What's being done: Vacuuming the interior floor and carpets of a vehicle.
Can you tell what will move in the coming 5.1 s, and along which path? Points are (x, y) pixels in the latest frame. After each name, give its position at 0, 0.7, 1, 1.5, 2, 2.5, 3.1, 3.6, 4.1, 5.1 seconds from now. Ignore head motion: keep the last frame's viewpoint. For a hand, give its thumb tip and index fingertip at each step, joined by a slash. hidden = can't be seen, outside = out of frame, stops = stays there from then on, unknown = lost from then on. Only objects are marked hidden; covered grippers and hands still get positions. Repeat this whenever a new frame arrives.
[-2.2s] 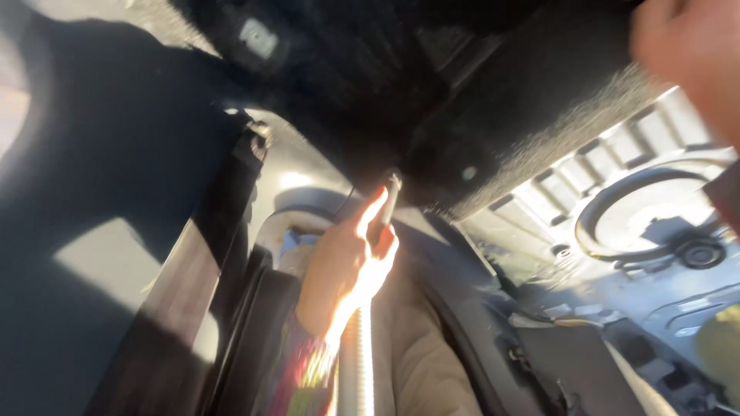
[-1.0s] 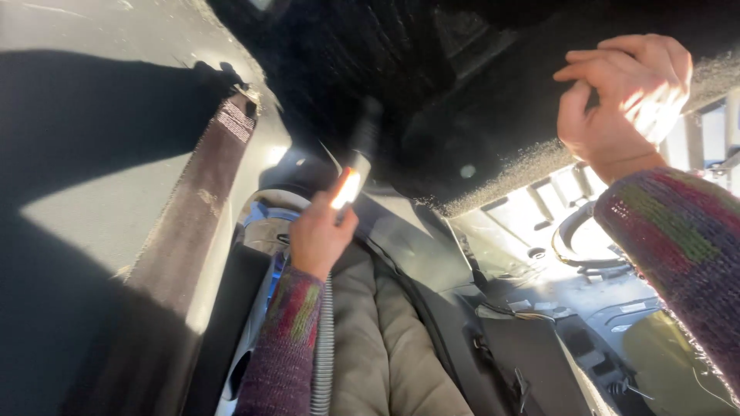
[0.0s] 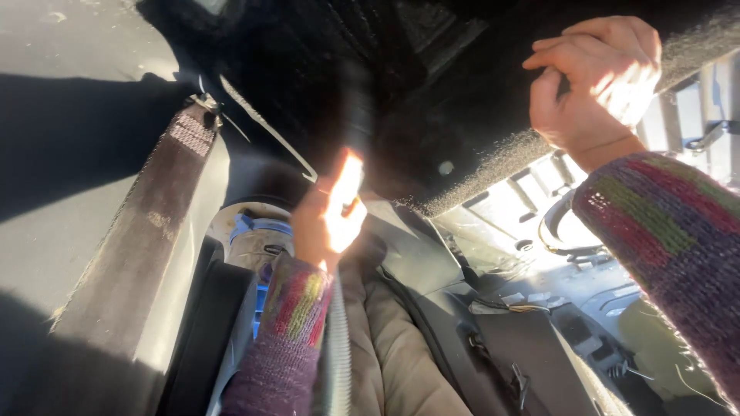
vacuum hose with dark nozzle: (353, 144) (403, 141) (399, 105) (404, 72) (514, 76) (556, 69) outside outside outside outside
left hand: (358, 204)/(359, 161) (369, 181)/(367, 138) (373, 155)/(364, 101) (395, 141)/(393, 116) outside outside (472, 84)/(476, 60) (514, 55)/outside (490, 37)/outside (500, 55)/outside
right hand: (576, 84)/(547, 86) (568, 78)/(543, 82) (567, 78)/(542, 80) (571, 73)/(560, 34) (609, 74)/outside (622, 77)/outside (587, 82)/(580, 96) stops

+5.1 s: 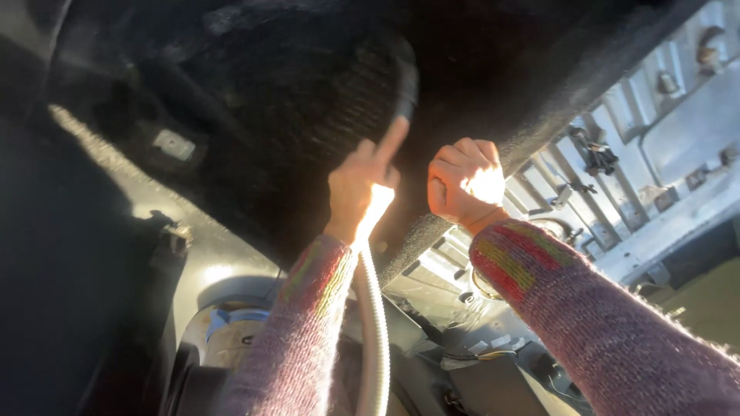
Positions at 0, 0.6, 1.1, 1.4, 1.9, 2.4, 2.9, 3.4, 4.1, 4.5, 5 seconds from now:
vacuum hose with dark nozzle: (404, 112) (408, 107) (378, 112) (403, 149) (396, 163) (390, 168) (380, 172) (372, 181) (363, 188) (352, 161) (369, 158)
left hand: (385, 162)/(396, 115) (399, 170)/(410, 120) (377, 176)/(381, 137) (367, 185)/(383, 161) (363, 200)/(379, 163) (350, 201)/(371, 166) (347, 205)/(361, 170) (339, 214)/(350, 179) (327, 220)/(342, 188) (337, 214)/(348, 178) (347, 204)/(357, 175)

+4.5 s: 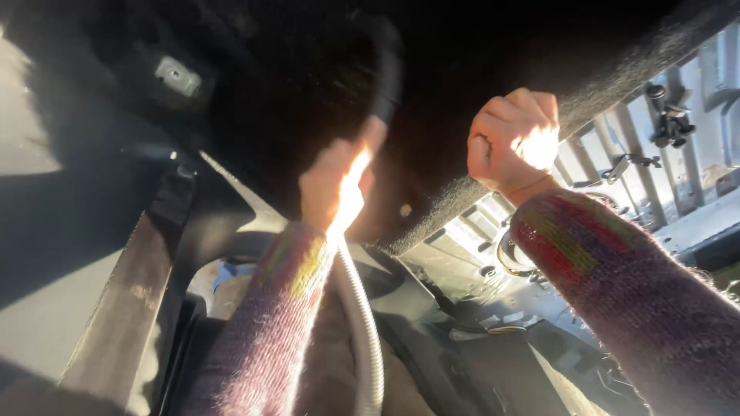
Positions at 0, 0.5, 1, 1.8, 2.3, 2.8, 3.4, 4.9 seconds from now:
vacuum hose with dark nozzle: (382, 112) (400, 110) (419, 106) (442, 20) (438, 55) (451, 55) (467, 65) (474, 63)
left hand: (360, 174)/(377, 131) (371, 163)/(385, 129) (381, 147)/(400, 102) (395, 82)/(422, 27) (393, 89)/(421, 34) (409, 95)/(424, 37) (424, 96)/(443, 39) (426, 85)/(451, 29)

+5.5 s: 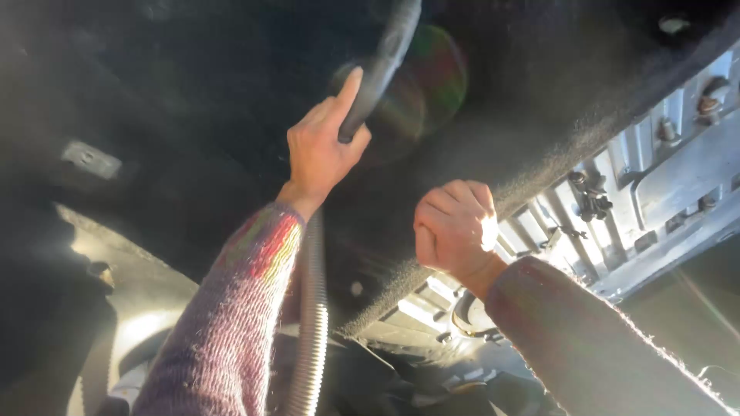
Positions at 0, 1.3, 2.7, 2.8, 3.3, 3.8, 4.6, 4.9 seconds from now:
vacuum hose with dark nozzle: (368, 95) (353, 74) (392, 58) (338, 41) (302, 39) (398, 104) (363, 63) (420, 8)
left hand: (355, 129)/(353, 73) (363, 114)/(368, 63) (364, 87)/(371, 44) (329, 71)/(337, 14) (288, 65)/(297, 16) (382, 117)/(380, 60) (371, 76)/(345, 22) (446, 7)/(412, 1)

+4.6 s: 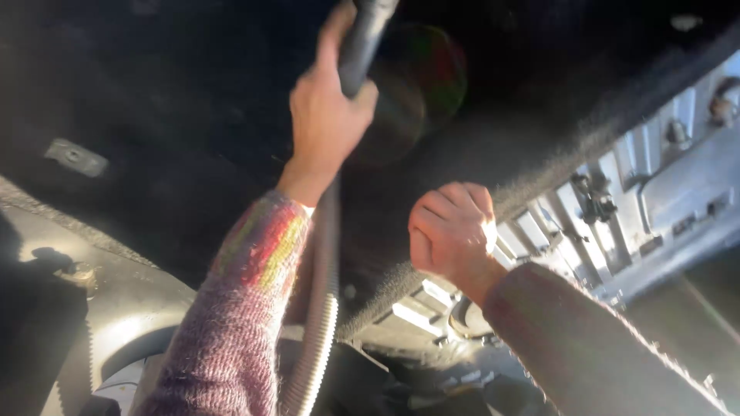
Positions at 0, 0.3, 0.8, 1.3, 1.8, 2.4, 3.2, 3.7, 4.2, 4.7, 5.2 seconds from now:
vacuum hose with dark nozzle: (358, 55) outside (335, 293) (423, 10) (378, 163) (425, 7) (443, 16) (455, 22) (187, 139) (317, 351) (337, 192)
left hand: (368, 69)/(339, 11) outside outside/(393, 2) outside outside/(407, 11) (434, 0)/(408, 15) (441, 7)/(418, 30) (449, 16)/(432, 12) (265, 14)/(260, 12) (318, 58)/(298, 60) (404, 113)/(411, 96)
right hand: (418, 224)/(418, 228) (421, 224)/(422, 229) (420, 223)/(421, 226) (421, 222)/(420, 227) (421, 225)/(420, 230) (420, 227)/(418, 230) (419, 224)/(418, 228) (420, 222)/(418, 229) (423, 225)/(421, 232) (427, 225)/(430, 234) (426, 226)/(434, 233)

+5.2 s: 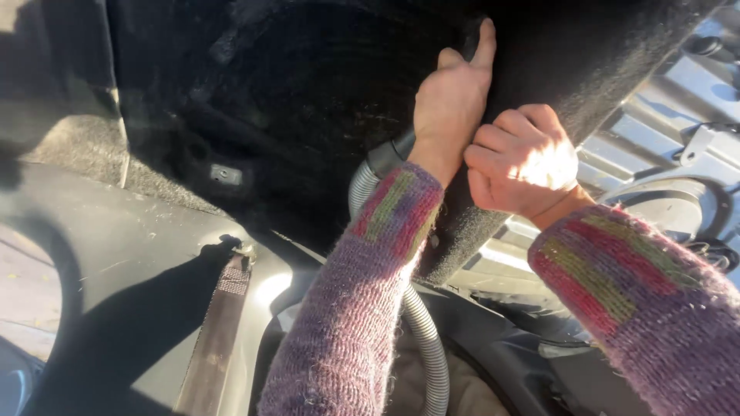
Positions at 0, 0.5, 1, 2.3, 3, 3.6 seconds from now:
vacuum hose with dark nozzle: (399, 148) (337, 131) (381, 145) (445, 52) (414, 27) outside
left hand: (447, 47)/(450, 25) (420, 28)/(423, 17) (451, 55)/outside (445, 67)/(453, 4) (440, 50)/outside (542, 18)/outside
right hand: (477, 159)/(487, 165) (484, 158)/(495, 163) (488, 151)/(498, 159) (493, 148)/(506, 161) (490, 150)/(503, 159) (486, 151)/(498, 159)

